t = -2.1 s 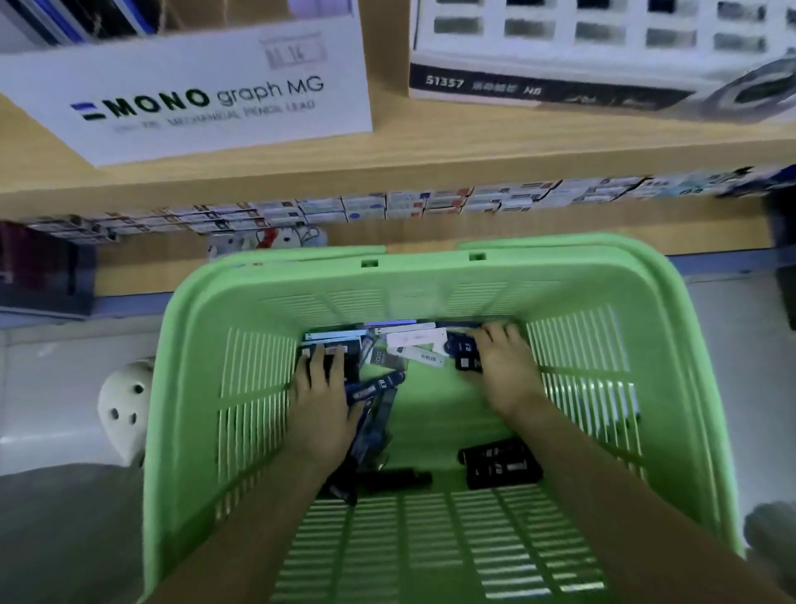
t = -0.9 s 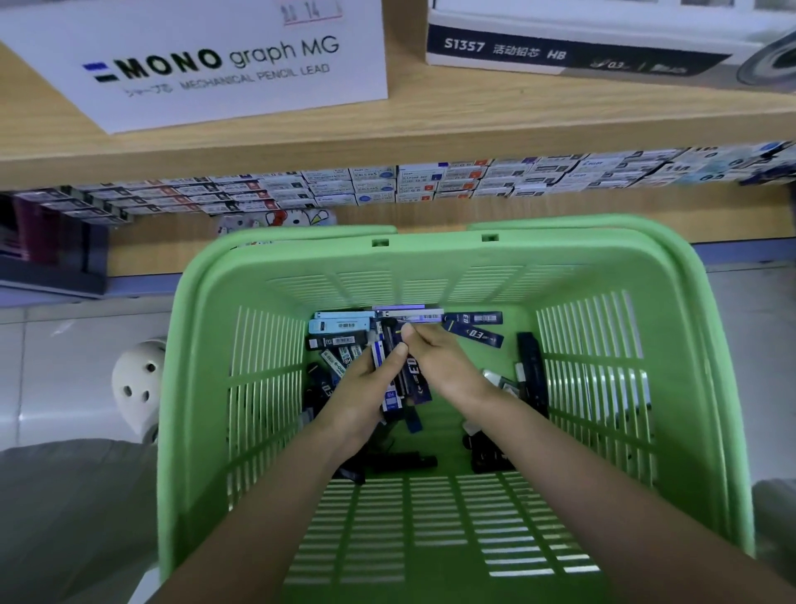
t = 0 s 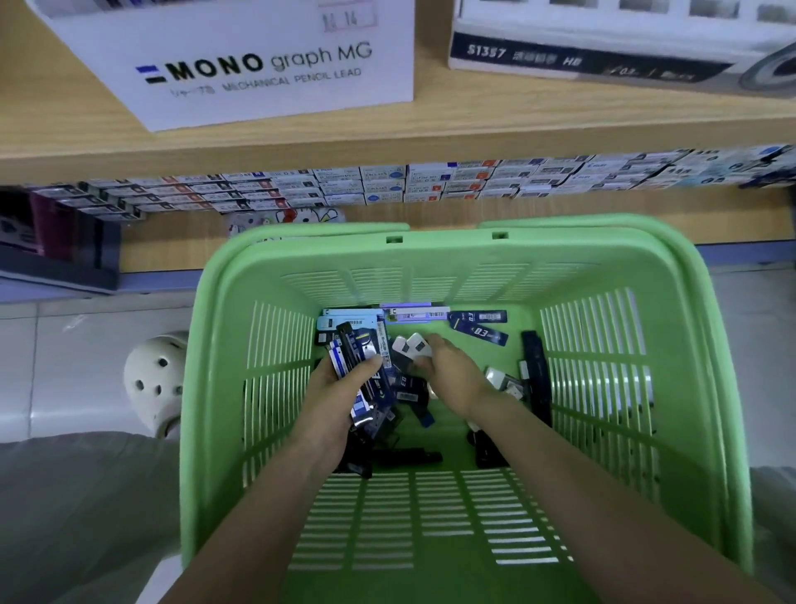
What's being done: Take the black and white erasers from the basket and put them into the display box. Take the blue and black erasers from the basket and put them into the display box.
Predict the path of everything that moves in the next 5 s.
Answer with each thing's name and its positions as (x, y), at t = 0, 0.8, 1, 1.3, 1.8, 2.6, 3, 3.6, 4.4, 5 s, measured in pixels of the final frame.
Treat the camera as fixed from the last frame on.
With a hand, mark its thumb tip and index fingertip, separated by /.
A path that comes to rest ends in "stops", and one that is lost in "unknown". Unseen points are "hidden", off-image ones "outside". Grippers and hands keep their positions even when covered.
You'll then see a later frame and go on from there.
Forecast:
bunch of black, blue and white striped lead cases: (356, 371) (315, 339) (291, 343) (195, 284) hidden hidden hidden hidden hidden hidden
translucent white lead case: (419, 347) (425, 330) (486, 295) (595, 387) hidden hidden hidden hidden hidden hidden
pale pink lead case: (402, 350) (394, 362) (398, 382) (388, 420) hidden hidden hidden hidden hidden hidden
navy blue lead case: hidden (368, 381) (363, 394) (323, 374) hidden hidden hidden hidden hidden hidden
left hand: (383, 358)/(379, 344) (423, 316)/(369, 311) (413, 317)/(352, 330) (399, 262)/(348, 241) unknown
right hand: (419, 358)/(420, 334) (397, 338)/(389, 337) (483, 293)/(443, 309) (498, 342)/(484, 351) unknown

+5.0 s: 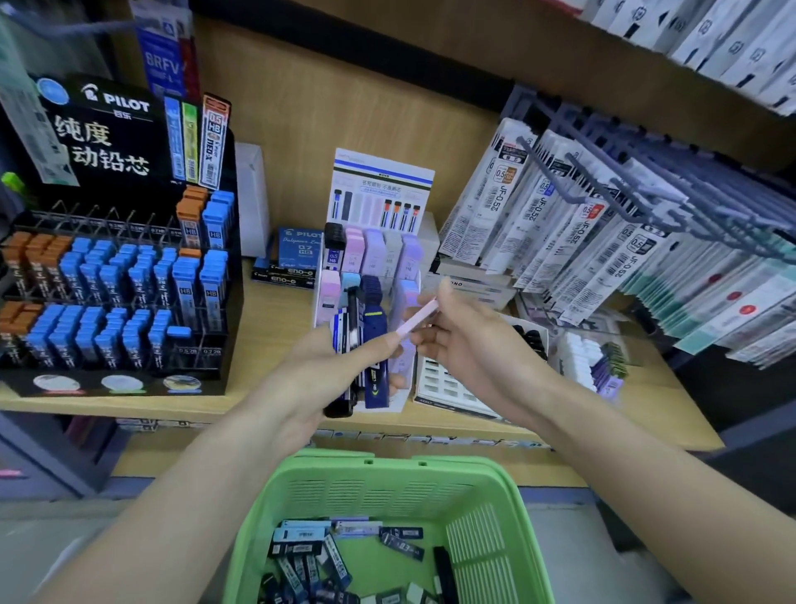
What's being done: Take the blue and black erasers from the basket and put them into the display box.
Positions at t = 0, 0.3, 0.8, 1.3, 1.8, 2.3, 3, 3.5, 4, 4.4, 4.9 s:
bunch of black, blue and white striped lead cases: (347, 341) (319, 321) (255, 298) (254, 294) (289, 315) (356, 347) (382, 347) (392, 346) (392, 348) (389, 348) (402, 368)
pale pink lead case: (417, 319) (405, 320) (376, 340) (356, 360) stops
navy blue lead case: (376, 359) (346, 343) (290, 329) (289, 321) (321, 340) (395, 381) (457, 350) stops
striped MONO lead case with black cap: hidden hidden hidden hidden hidden (374, 335) (398, 337) (406, 337) (406, 339) (403, 339) (420, 361)
left hand: (402, 333)/(401, 331) (367, 317)/(359, 304) (307, 288)/(295, 290) (307, 286)/(298, 285) (345, 312)/(342, 321) (397, 340)/(399, 352) (419, 339)/(421, 341) (427, 339)/(426, 341) (427, 340)/(427, 342) (426, 341)/(424, 343) (443, 368)/(441, 367)
right hand: (428, 285)/(405, 308) (425, 310)/(410, 295) (386, 325)/(379, 323) (364, 340)/(361, 331) (368, 295)/(361, 296) (413, 339)/(410, 343) (458, 339)/(462, 337) (446, 336)/(446, 330) (444, 336)/(449, 331) (444, 332)/(445, 333) (429, 333)/(422, 339)

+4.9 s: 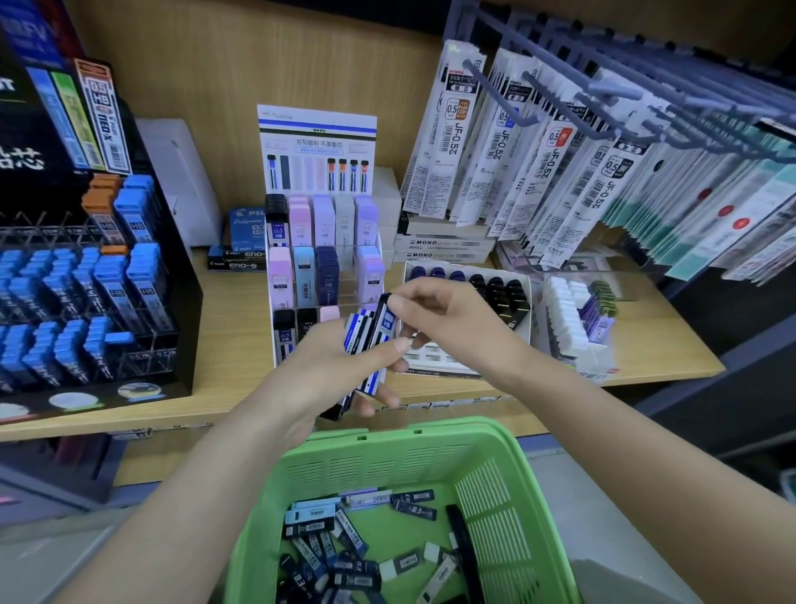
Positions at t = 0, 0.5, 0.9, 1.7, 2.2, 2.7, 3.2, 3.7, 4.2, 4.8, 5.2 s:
bunch of black, blue and white striped lead cases: (363, 342) (289, 323) (204, 321) (194, 320) (184, 329) hidden hidden hidden hidden hidden hidden
striped MONO lead case with black cap: (383, 331) (407, 281) (311, 334) (294, 337) (309, 334) stops
striped MONO lead case with black cap: hidden hidden hidden (220, 317) (254, 274) (305, 342) (293, 340) (291, 337) stops
striped MONO lead case with black cap: hidden hidden hidden (193, 332) (192, 334) (213, 335) (202, 325) (262, 338) (286, 393) (308, 344) (286, 345)
left hand: (407, 336)/(406, 335) (312, 307)/(301, 324) (220, 306)/(223, 316) (201, 294)/(211, 291) (189, 283)/(213, 278) (212, 309)/(211, 298) (196, 300)/(202, 299) (265, 340)/(261, 339) (276, 356)/(259, 345) (246, 422)/(260, 386) (231, 450)/(246, 408)
right hand: (390, 300)/(382, 308) (425, 262)/(426, 254) (307, 313)/(306, 304) (281, 330)/(279, 311) (276, 290)/(263, 292) (302, 333)/(299, 317) (279, 344)/(279, 327) (274, 345)/(263, 315) (278, 418)/(291, 401) (307, 330)/(313, 323) (275, 338)/(273, 327)

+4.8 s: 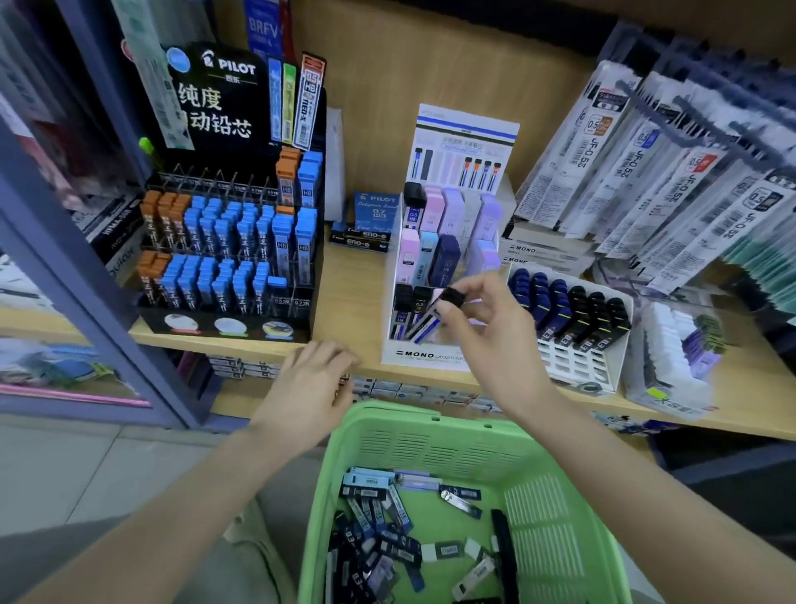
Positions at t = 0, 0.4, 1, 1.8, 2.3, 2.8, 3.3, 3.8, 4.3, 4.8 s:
striped MONO lead case with black cap: (434, 315) (405, 314) (400, 319) stops
bunch of dark blue and black lead cases: hidden hidden hidden hidden (373, 518) (381, 508) (380, 508) (365, 510) (365, 510) (352, 514)
left hand: (356, 375)/(368, 348) (334, 398)/(351, 365) (332, 416)/(329, 414) (379, 530)/(355, 492) (383, 510)/(348, 500) (381, 531)/(382, 527) (387, 496)/(388, 505) (376, 495)/(375, 504) (371, 497)/(378, 502) (359, 501)/(368, 513)
right hand: (436, 302)/(447, 296) (398, 306)/(401, 296) (435, 339)/(431, 327) (419, 535)/(422, 521) (396, 558)/(403, 523) (435, 522)/(431, 518) (423, 518)/(425, 501) (373, 528)/(400, 493) (379, 531)/(384, 507) (373, 542)/(383, 537)

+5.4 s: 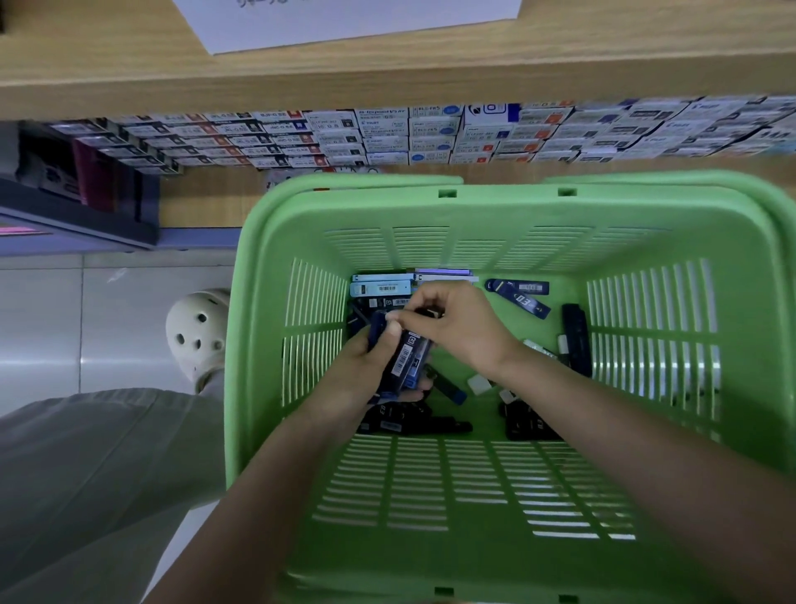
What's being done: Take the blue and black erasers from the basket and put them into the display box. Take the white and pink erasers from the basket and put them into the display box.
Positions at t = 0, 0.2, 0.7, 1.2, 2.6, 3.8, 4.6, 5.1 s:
bunch of dark blue and black lead cases: (398, 352) (394, 339) (355, 312) (356, 327) (325, 373) hidden hidden hidden
left hand: (401, 323)/(421, 336) (406, 334)/(415, 333) (365, 305)/(365, 296) (366, 320)/(368, 315) (494, 313)/(456, 355) unknown
right hand: (387, 316)/(400, 323) (399, 289)/(404, 307) (382, 330)/(409, 313) (430, 347)/(426, 331) unknown

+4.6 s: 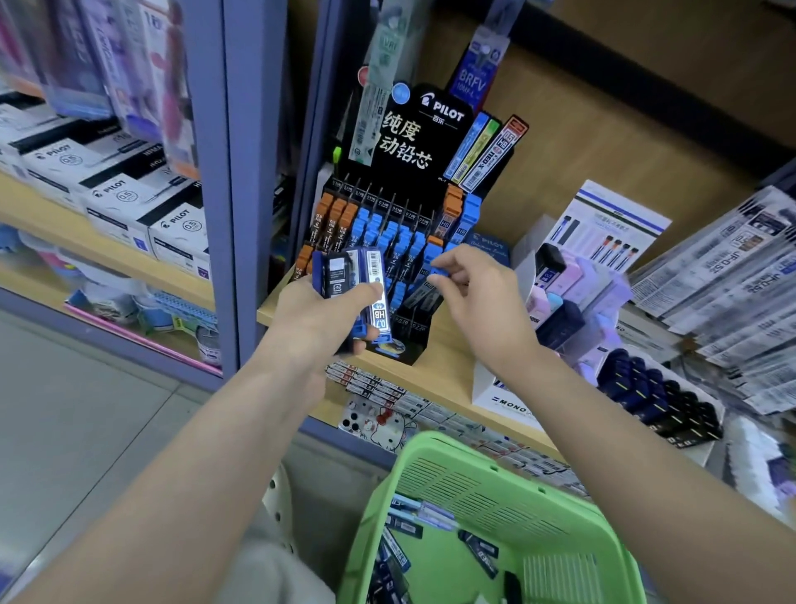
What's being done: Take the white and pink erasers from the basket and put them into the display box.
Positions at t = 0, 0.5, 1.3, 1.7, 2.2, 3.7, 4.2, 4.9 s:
bunch of dark blue and black lead cases: (348, 286) (353, 285) (346, 283) (347, 282) (371, 300) (344, 285) (346, 283) (352, 286)
clear Pilot lead case with blue cap: (425, 290) (419, 304) (407, 317) (408, 315) hidden (412, 304) stops
clear Pilot lead case with blue cap: (378, 296) (382, 294) (376, 292) (377, 291) (401, 314) (426, 302) (447, 289) (428, 307)
left hand: (379, 280)/(368, 276) (384, 277)/(374, 274) (379, 276)/(369, 276) (380, 275)/(370, 274) (407, 299)/(396, 296) (386, 284)/(371, 278) (388, 283)/(371, 277) (394, 285)/(375, 280)
right hand: (433, 273)/(432, 264) (427, 285)/(426, 276) (391, 310)/(397, 305) (400, 305)/(402, 302) (423, 286)/(406, 287) (428, 292)/(424, 272) (453, 277)/(443, 258) (432, 299)/(434, 286)

